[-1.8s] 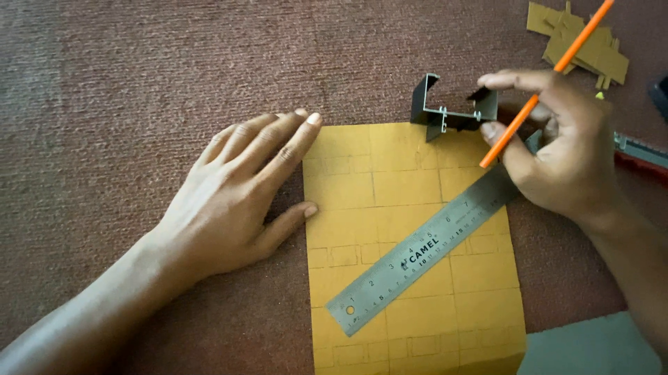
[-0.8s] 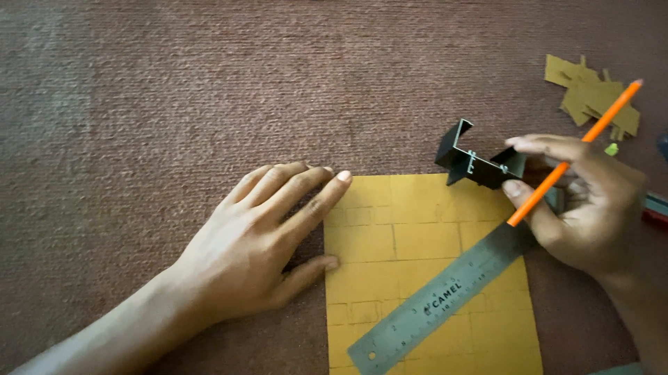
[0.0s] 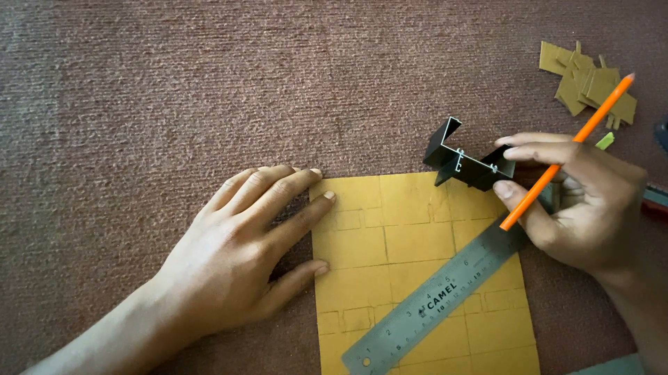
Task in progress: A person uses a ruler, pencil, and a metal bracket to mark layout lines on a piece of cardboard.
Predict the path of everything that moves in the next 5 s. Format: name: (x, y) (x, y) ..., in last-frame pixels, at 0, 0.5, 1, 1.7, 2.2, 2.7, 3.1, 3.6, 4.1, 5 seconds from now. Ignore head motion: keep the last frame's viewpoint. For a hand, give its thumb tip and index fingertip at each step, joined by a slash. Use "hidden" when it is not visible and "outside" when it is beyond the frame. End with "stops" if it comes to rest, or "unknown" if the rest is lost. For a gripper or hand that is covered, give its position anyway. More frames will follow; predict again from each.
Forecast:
black metal bracket: (467, 160) (467, 160) (466, 161) (467, 162) (467, 160) (429, 191) (433, 195) (429, 197) stops
orange pencil: (568, 152) (568, 151) (565, 151) (565, 150) (569, 152) (521, 166) (516, 164) stops
left hand: (327, 264)/(329, 199) (326, 266)/(329, 199) (328, 266)/(331, 192) (327, 266)/(329, 190) (328, 267)/(330, 192) (322, 243)/(371, 192) (385, 209)/(425, 198) (361, 211)/(419, 200) (363, 216)/(420, 198) (363, 209)/(410, 199)
right hand: (499, 179)/(512, 158) (499, 178)/(511, 158) (497, 177)/(511, 160) (498, 180)/(509, 157) (499, 179)/(512, 160) (472, 190)/(458, 173) (464, 191)/(452, 175) (459, 196)/(453, 177) stops

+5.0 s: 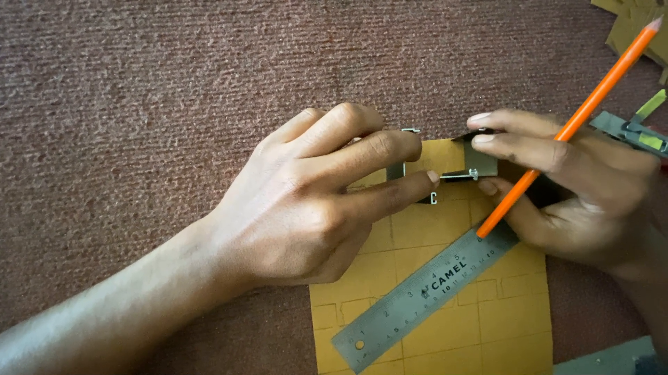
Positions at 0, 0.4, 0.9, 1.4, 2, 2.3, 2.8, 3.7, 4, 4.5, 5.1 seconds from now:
black metal bracket: (445, 173) (445, 172) (447, 169) (447, 170) (447, 170) (446, 169) (445, 170) (451, 170) (466, 167) stops
orange pencil: (570, 127) (571, 126) (573, 122) (570, 124) (569, 123) (570, 124) (567, 125) (601, 250) (557, 268) (578, 269) (556, 269)
left hand: (367, 189)/(428, 177) (369, 184)/(425, 172) (378, 181)/(427, 172) (375, 178)/(424, 176) (377, 171)/(424, 176) (379, 173)/(426, 174) (377, 173)/(425, 174) (392, 182)/(427, 171) (381, 181)/(434, 166) (379, 174)/(435, 167) (378, 174)/(437, 166)
right hand: (486, 169)/(485, 143) (481, 169)/(483, 143) (490, 153)/(481, 143) (491, 154)/(481, 141) (485, 158)/(479, 140) (484, 160)/(481, 141) (482, 160)/(478, 141) (663, 298)/(577, 238) (519, 269)/(482, 231) (552, 267)/(498, 237) (516, 258)/(490, 221)

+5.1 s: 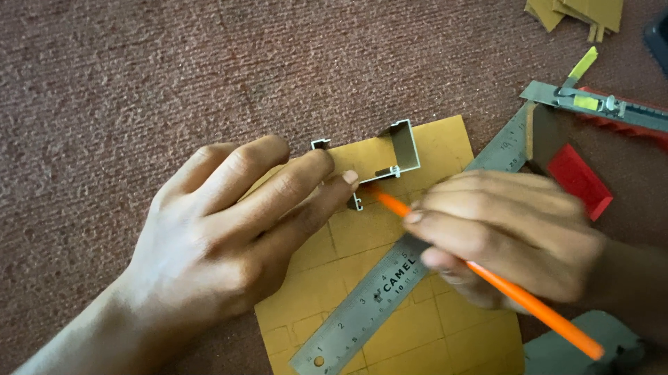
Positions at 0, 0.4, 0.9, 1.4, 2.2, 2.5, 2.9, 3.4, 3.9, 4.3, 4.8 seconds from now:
black metal bracket: (371, 173) (367, 176) (356, 177) (355, 176) (344, 193) (337, 190) (338, 195) (338, 195) (341, 193) (356, 185) (460, 90)
orange pencil: (475, 266) (474, 274) (509, 262) (523, 260) (333, 333) (359, 310) (347, 330) (371, 343) (462, 270) (555, 180) (564, 87)
left hand: (282, 195)/(348, 174) (295, 202)/(343, 180) (307, 202)/(339, 181) (306, 199)/(338, 178) (303, 217)/(326, 191) (305, 212)/(309, 201) (302, 209)/(309, 198) (296, 205)/(316, 195) (294, 203)/(321, 194) (304, 205)/(342, 184) (345, 268)/(334, 127)
right hand: (433, 260)/(413, 222) (430, 261)/(418, 224) (465, 254)/(442, 215) (487, 242)/(466, 216) (290, 335)/(326, 277) (303, 295)/(325, 252) (300, 332)/(326, 274) (317, 338)/(340, 290) (429, 281)/(421, 232) (553, 170)/(527, 138) (493, 93)/(510, 91)

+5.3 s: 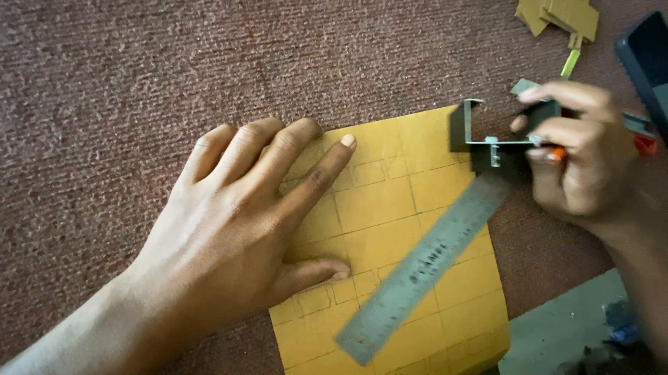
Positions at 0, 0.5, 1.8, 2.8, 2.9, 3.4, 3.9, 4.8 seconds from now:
black metal bracket: (499, 135) (595, 61) (302, 191) (311, 187) (312, 187) (315, 186) (316, 183) (309, 191)
orange pencil: (556, 154) (639, 82) (358, 195) (372, 198) (375, 199) (374, 200) (367, 198) (410, 198)
steel try-square ruler: (444, 245) (495, 149) (495, 98) stops
yellow-brown cardboard sheet with pencil grid: (384, 250) (359, 251) (253, 303) stops
left hand: (351, 275)/(343, 143) (296, 195)/(283, 127) (231, 223)/(262, 188) (221, 218)/(278, 200) (224, 224)/(276, 204) (236, 223)/(277, 195) (240, 212)/(279, 189) (231, 225)/(286, 202)
right hand: (531, 154)/(520, 140) (626, 84)/(631, 71) (350, 166)/(320, 177) (381, 160)/(331, 172) (387, 162)/(333, 177) (389, 168)/(333, 176) (370, 153)/(328, 174) (392, 209)/(354, 154)

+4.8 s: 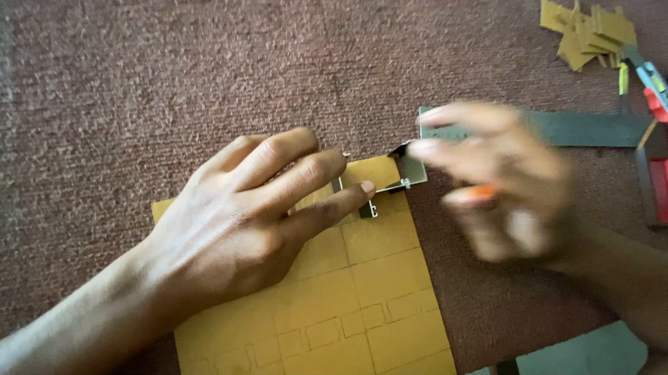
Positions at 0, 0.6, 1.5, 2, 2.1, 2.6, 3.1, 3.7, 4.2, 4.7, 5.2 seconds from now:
black metal bracket: (383, 184) (382, 186) (381, 189) (379, 191) (378, 191) (378, 191) (379, 192) (383, 189) (384, 188) (384, 188) (461, 71)
orange pencil: (480, 194) (473, 265) (466, 311) (381, 307) (394, 300) (377, 305) (392, 294) (469, 272) (511, 256) (587, 221) (514, 85)
left hand: (309, 208)/(362, 191) (313, 201)/(362, 193) (308, 204)/(366, 191) (306, 209)/(368, 191) (307, 207)/(366, 190) (307, 206)/(369, 191) (310, 205)/(366, 191) (301, 203)/(368, 190) (302, 200)/(365, 188) (308, 196)/(362, 191) (320, 210)/(358, 146)
right hand: (465, 200)/(426, 156) (461, 284)/(438, 247) (439, 371)/(421, 300) (325, 360)/(349, 306) (336, 341)/(367, 296) (325, 353)/(359, 303) (334, 333)/(367, 299) (439, 309)/(436, 265) (506, 288)/(480, 252) (652, 273)/(581, 252) (495, 81)/(489, 72)

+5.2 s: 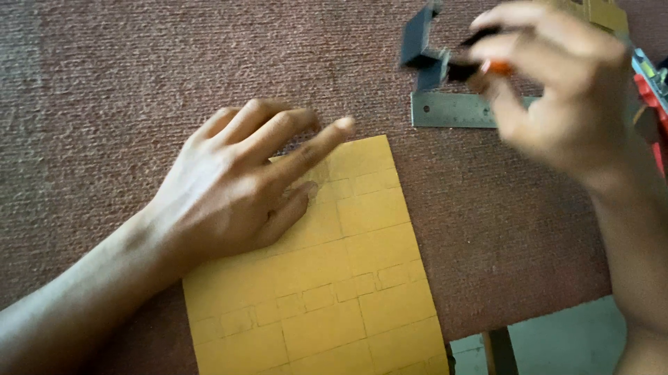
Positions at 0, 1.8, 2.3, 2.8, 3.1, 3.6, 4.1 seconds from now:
black metal bracket: (444, 54) (468, 56) stops
orange pencil: (498, 68) (461, 156) (523, 192) stops
yellow-brown cardboard sheet with pencil grid: (305, 266) hidden (260, 165) (108, 349) outside outside outside
right hand: (475, 63)/(468, 54) (446, 185)/(430, 144) (379, 176)/(386, 103) (619, 132)/(623, 88) (580, 224)/(574, 164) (409, 346)/(363, 302) (437, 358)/(395, 310)

